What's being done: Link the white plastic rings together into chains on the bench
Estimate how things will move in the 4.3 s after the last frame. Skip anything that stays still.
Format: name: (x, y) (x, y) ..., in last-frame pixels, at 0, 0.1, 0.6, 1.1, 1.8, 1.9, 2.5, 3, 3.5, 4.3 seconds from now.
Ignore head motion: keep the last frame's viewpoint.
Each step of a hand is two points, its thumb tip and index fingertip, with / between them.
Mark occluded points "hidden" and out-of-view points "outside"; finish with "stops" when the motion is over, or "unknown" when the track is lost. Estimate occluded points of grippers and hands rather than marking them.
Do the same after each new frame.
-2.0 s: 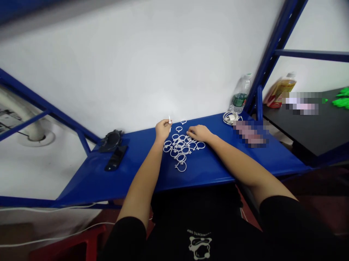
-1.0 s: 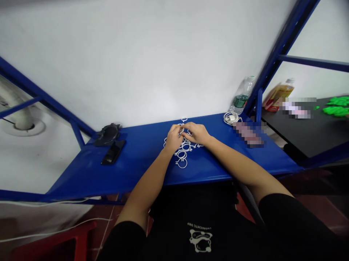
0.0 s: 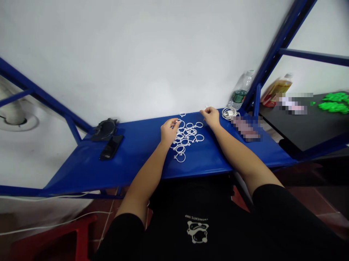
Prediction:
white plastic ring: (178, 123) (178, 123) (165, 121) (163, 122) (163, 122) (163, 123) hidden hidden hidden hidden
left hand: (179, 122)/(178, 120) (179, 122)/(177, 120) (162, 118)/(162, 118) (161, 120)/(161, 119) (163, 120)/(162, 118) (163, 121)/(163, 119) (175, 129)/(179, 126) (178, 119)/(181, 115) (177, 125)/(181, 121) (183, 126)/(186, 121)
right hand: (200, 111)/(205, 113) (201, 111)/(207, 111) (203, 110)/(204, 107) (210, 111)/(209, 110) (207, 113)/(204, 111) (206, 113)/(204, 112) (205, 116)/(201, 114) (199, 121)/(194, 115) (197, 122)/(193, 118) (189, 124)/(186, 118)

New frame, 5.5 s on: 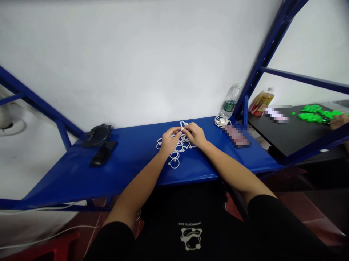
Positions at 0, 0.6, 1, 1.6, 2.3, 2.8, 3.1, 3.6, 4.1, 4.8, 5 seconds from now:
white plastic ring: (183, 125) (169, 126) (170, 126) (170, 126) (175, 133) hidden hidden hidden hidden hidden hidden
pile of white plastic rings: (178, 146) (178, 146) (178, 146) (178, 146) (178, 146) (178, 144) (177, 144) (176, 136) (177, 133) (175, 135) (174, 134)
left hand: (182, 132)/(181, 128) (172, 126)/(172, 125) (174, 128)/(175, 126) (169, 132)/(173, 132) (177, 133)/(178, 129) (176, 132)/(175, 129) (181, 163)/(178, 137) (185, 147)/(179, 130) (185, 142)/(180, 127) (179, 149)/(172, 129) (180, 146)/(173, 129)
right hand: (183, 131)/(181, 131) (185, 127)/(185, 126) (188, 125)/(185, 123) (193, 128)/(188, 128) (185, 129)/(185, 123) (181, 144)/(182, 131) (181, 151)/(179, 132) (178, 143)/(179, 130) (178, 138)/(180, 127) (180, 145)/(180, 127) (179, 141)/(178, 127)

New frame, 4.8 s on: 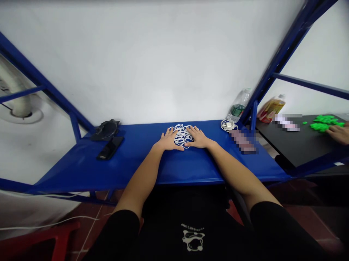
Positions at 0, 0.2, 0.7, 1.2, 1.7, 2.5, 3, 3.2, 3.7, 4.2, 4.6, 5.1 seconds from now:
pile of white plastic rings: (181, 135) (180, 134) (181, 130) (183, 131) (181, 127) stops
white plastic ring: hidden hidden hidden hidden hidden hidden hidden hidden (187, 132) (185, 132) (187, 136) (176, 149)
left hand: (184, 149)/(178, 129) (184, 147)/(179, 129) (179, 137)/(172, 124) (180, 139)/(177, 132) (180, 138)/(178, 130) (188, 144)/(188, 139) (188, 144)/(187, 135) (188, 142)/(187, 132) (185, 134)/(185, 134) (183, 133)/(184, 133) (187, 136)/(185, 140) (175, 131)/(177, 131)
right hand: (184, 145)/(186, 127) (184, 141)/(184, 128) (191, 130)/(190, 130) (191, 130)/(190, 131) (197, 139)/(198, 142) (191, 137)/(190, 133) (193, 129)/(192, 129) (193, 128)/(192, 128) (186, 128)/(188, 131) (186, 131)/(187, 135) (184, 133)/(187, 138) (183, 150)/(177, 150)

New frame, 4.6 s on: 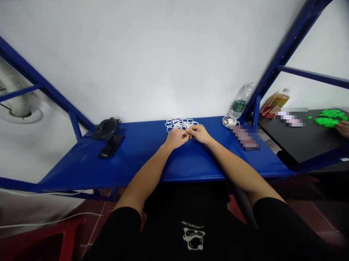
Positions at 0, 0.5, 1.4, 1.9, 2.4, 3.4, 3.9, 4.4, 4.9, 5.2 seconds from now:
white plastic ring: (188, 133) (176, 147) (175, 151) stops
white plastic ring: hidden hidden (181, 130) (181, 132) (174, 144) (172, 147) (172, 147) (172, 147) hidden hidden
white plastic ring: hidden hidden hidden hidden hidden (181, 127) (172, 125) (178, 143) stops
left hand: (188, 133)/(186, 137) (176, 129)/(178, 128) (183, 130)/(185, 129) (184, 132)/(186, 133) (186, 136)/(180, 141) (179, 127)/(181, 124) (173, 125)/(175, 124) (182, 137)/(176, 141) (181, 138)/(184, 138) (182, 133)/(184, 133)
right hand: (185, 130)/(188, 135) (184, 147)/(178, 147) (186, 132)/(184, 131) (185, 134)/(185, 135) (189, 133)/(188, 132) (188, 130)/(184, 129) (186, 134)/(182, 132) (189, 133)/(186, 133) (185, 140)/(185, 140) (185, 134)/(184, 134)

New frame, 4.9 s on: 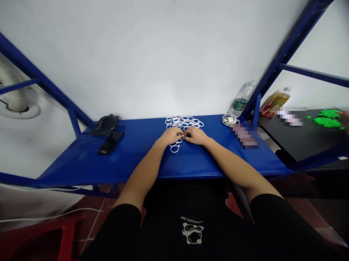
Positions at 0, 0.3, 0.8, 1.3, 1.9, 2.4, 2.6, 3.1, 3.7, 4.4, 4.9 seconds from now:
white plastic ring: (183, 135) (183, 130) (183, 130) (178, 143) hidden hidden hidden hidden hidden hidden hidden
white plastic ring: hidden hidden hidden hidden (186, 127) (186, 127) (185, 129) (185, 131) (182, 131) (182, 137) (182, 137)
left hand: (181, 136)/(184, 135) (182, 131)/(184, 131) (184, 130)/(184, 130) (184, 137)/(180, 139) (183, 134)/(184, 129) (183, 128)/(185, 129) (183, 128)/(185, 129) (184, 129)/(184, 130) (178, 125)/(178, 126) (177, 130)/(178, 128) (179, 129)/(180, 125)
right hand: (185, 137)/(185, 137) (185, 131)/(184, 132) (186, 130)/(184, 131) (188, 132)/(185, 130) (188, 130)/(184, 121) (186, 132)/(182, 123) (186, 134)/(182, 126) (186, 129)/(185, 129) (186, 130)/(183, 131) (186, 134)/(182, 131) (186, 131)/(182, 127)

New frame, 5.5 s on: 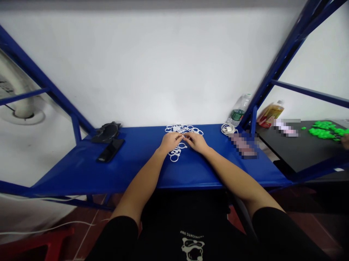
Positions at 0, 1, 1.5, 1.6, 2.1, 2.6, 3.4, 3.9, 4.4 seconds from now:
white plastic ring: hidden (194, 135) (187, 136) (187, 137) (182, 138) (177, 138) (189, 156) stops
white plastic ring: hidden hidden hidden hidden hidden (194, 135) (194, 135) (186, 133) (184, 134)
left hand: (182, 137)/(183, 137) (182, 142)/(173, 145) (182, 139)/(183, 139) (183, 141)/(184, 142) (184, 140)/(185, 136) (178, 137)/(180, 138) (184, 142)/(185, 143) (181, 136)/(184, 130) (182, 136)/(183, 136)
right hand: (184, 139)/(182, 135) (198, 134)/(195, 131) (188, 136)/(185, 135) (188, 136)/(186, 136) (186, 138)/(184, 138) (196, 132)/(192, 130) (195, 136)/(190, 131) (189, 133)/(186, 128) (185, 138)/(183, 135)

